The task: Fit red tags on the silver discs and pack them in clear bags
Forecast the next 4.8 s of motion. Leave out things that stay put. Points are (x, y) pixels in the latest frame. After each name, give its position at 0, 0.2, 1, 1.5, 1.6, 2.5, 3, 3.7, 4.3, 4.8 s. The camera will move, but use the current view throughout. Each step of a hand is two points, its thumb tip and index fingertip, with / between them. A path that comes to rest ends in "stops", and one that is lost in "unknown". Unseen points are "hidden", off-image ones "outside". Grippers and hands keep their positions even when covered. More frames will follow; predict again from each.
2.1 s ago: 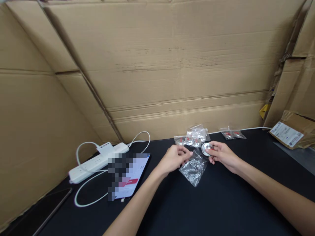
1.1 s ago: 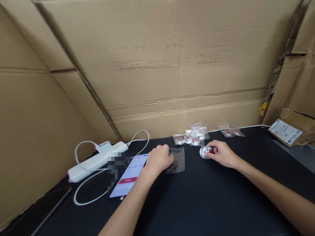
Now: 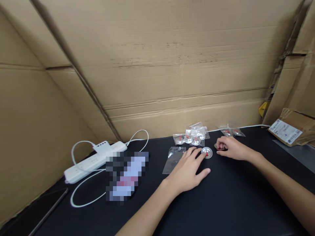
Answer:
silver disc: (207, 153) (207, 153) (202, 157) (198, 159) (198, 159) (200, 159) hidden hidden (201, 160) (198, 159)
silver disc: (220, 147) (220, 147) (220, 147) (220, 147) (220, 147) (212, 153) hidden hidden (210, 158) (210, 158)
small red tag: (220, 147) (221, 148) (221, 148) (221, 148) (221, 148) hidden hidden hidden (214, 145) (212, 146)
left hand: (209, 170)/(210, 154) (210, 170)/(209, 154) (203, 155)/(208, 156) (195, 157)/(199, 158) (195, 156)/(198, 157) (199, 158)/(197, 160) (214, 174)/(212, 153) (215, 173)/(212, 154) (206, 165)/(205, 151) (198, 159)/(199, 157)
right hand: (218, 151)/(220, 150) (213, 149)/(211, 150) (204, 157)/(204, 160) (220, 139)/(217, 141) (224, 138)/(220, 142) (213, 152)/(215, 156) (212, 155)/(213, 157) (209, 150)/(212, 157) (213, 141)/(213, 143) (214, 148)/(211, 146)

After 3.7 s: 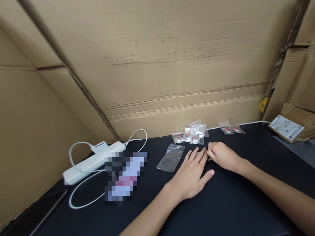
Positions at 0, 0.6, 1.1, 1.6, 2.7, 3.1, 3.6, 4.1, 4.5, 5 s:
silver disc: hidden (200, 158) (197, 158) (197, 156) (202, 153) (204, 152) (201, 148) (198, 145) (200, 147) (195, 147)
silver disc: hidden (209, 157) (209, 157) (211, 154) (203, 150) (206, 150) (203, 147) (201, 143) (202, 146) (201, 147)
left hand: (214, 171)/(212, 152) (205, 163)/(204, 149) (197, 157)/(198, 155) (195, 153)/(197, 155) (203, 150)/(207, 155) (203, 150)/(208, 152) (202, 148)/(202, 145) (201, 148)/(199, 147) (201, 148)/(201, 149) (202, 148)/(197, 151)
right hand: (208, 148)/(211, 155) (212, 139)/(212, 141) (213, 146)/(210, 144) (207, 157)/(211, 155) (201, 152)/(205, 150) (202, 150)/(205, 150) (200, 158)/(196, 141) (202, 146)/(199, 147) (204, 145)/(203, 148) (204, 145)/(200, 146)

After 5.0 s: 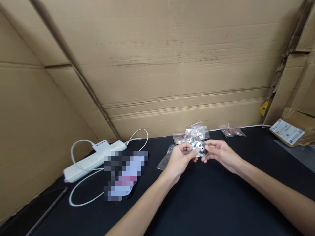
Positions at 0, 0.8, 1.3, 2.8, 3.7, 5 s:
left hand: (203, 149)/(198, 153) (201, 150)/(198, 149) (202, 148)/(202, 152) (201, 149)/(198, 151) (200, 148)/(196, 148) (200, 147)/(194, 147)
right hand: (205, 147)/(201, 148) (201, 151)/(197, 152) (205, 144)/(201, 146) (202, 148)/(203, 149) (204, 146)/(203, 150) (199, 154)/(198, 151)

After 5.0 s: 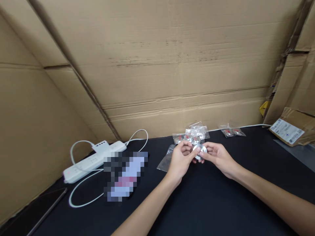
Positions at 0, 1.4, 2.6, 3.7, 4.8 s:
silver disc: (197, 152) (197, 149) (199, 145) (201, 150) (196, 148)
silver disc: (203, 151) (202, 149) (209, 140) (205, 149) (207, 142)
right hand: (200, 154)/(199, 151) (202, 147)/(200, 148) (209, 139)/(208, 143) (200, 152)/(201, 153) (206, 142)/(207, 144)

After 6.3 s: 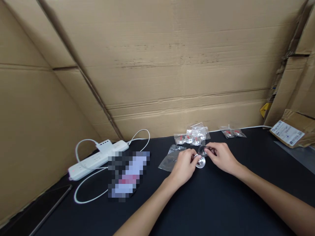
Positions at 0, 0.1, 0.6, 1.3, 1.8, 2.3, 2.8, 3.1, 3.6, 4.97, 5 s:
silver disc: (203, 151) (207, 145) (200, 148) (195, 146) (201, 149) (203, 150) (203, 148) (201, 149) (199, 149) (213, 152) (213, 152)
small red tag: hidden hidden hidden (211, 146) (203, 150) (209, 149) (209, 149) (203, 150) (203, 149) (210, 153) (210, 153)
left hand: (200, 155)/(199, 161) (199, 156)/(199, 159) (200, 150)/(199, 147) (194, 146)/(194, 145) (203, 150)/(204, 146) (206, 151)/(204, 144) (206, 151)/(204, 145) (204, 150)/(202, 145) (202, 150)/(197, 148) (193, 147)/(193, 147) (192, 147)/(193, 147)
right hand: (206, 149)/(205, 153) (209, 145)/(209, 148) (207, 147)/(206, 149) (214, 148)/(213, 151) (207, 150)/(203, 152) (207, 148)/(205, 152) (206, 149)/(205, 153) (205, 150)/(202, 153) (202, 152)/(198, 142) (211, 154)/(210, 147) (211, 151)/(211, 146)

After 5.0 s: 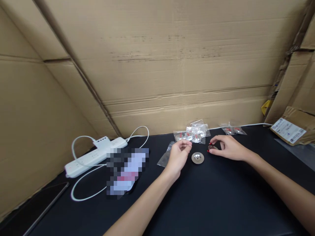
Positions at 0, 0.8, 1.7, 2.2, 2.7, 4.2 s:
silver disc: (198, 158) (196, 153) (201, 149) (202, 149) stops
small red tag: hidden (216, 136) (207, 146) stops
left hand: (193, 145)/(193, 145) (199, 151)/(199, 152) (202, 149)/(203, 146) (206, 151)/(205, 144) (206, 151)/(204, 143) (204, 148)/(202, 146)
right hand: (212, 149)/(211, 144) (215, 137)/(216, 139) (205, 147)/(206, 147) (205, 150)/(203, 153) (205, 148)/(204, 151) (206, 148)/(203, 147)

